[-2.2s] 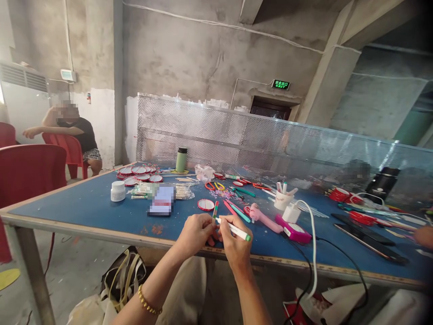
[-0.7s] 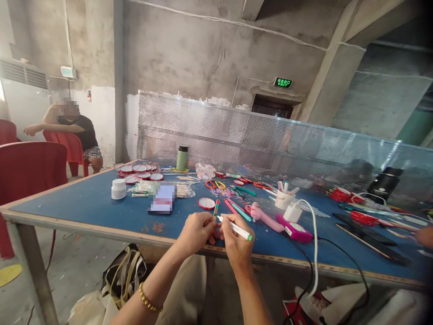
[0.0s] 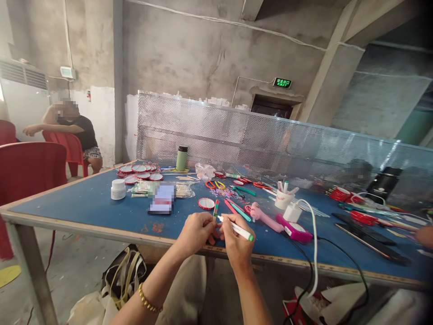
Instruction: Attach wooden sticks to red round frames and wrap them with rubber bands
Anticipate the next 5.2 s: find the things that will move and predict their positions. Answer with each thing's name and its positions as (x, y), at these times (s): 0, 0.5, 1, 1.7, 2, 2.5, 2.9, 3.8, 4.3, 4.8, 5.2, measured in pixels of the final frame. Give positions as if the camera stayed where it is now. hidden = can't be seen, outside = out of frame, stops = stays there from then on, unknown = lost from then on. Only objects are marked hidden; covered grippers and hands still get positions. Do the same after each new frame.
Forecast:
white marker with green end: (237, 228) (234, 227) (236, 228) (234, 227) (237, 226) (233, 225) (231, 224) stops

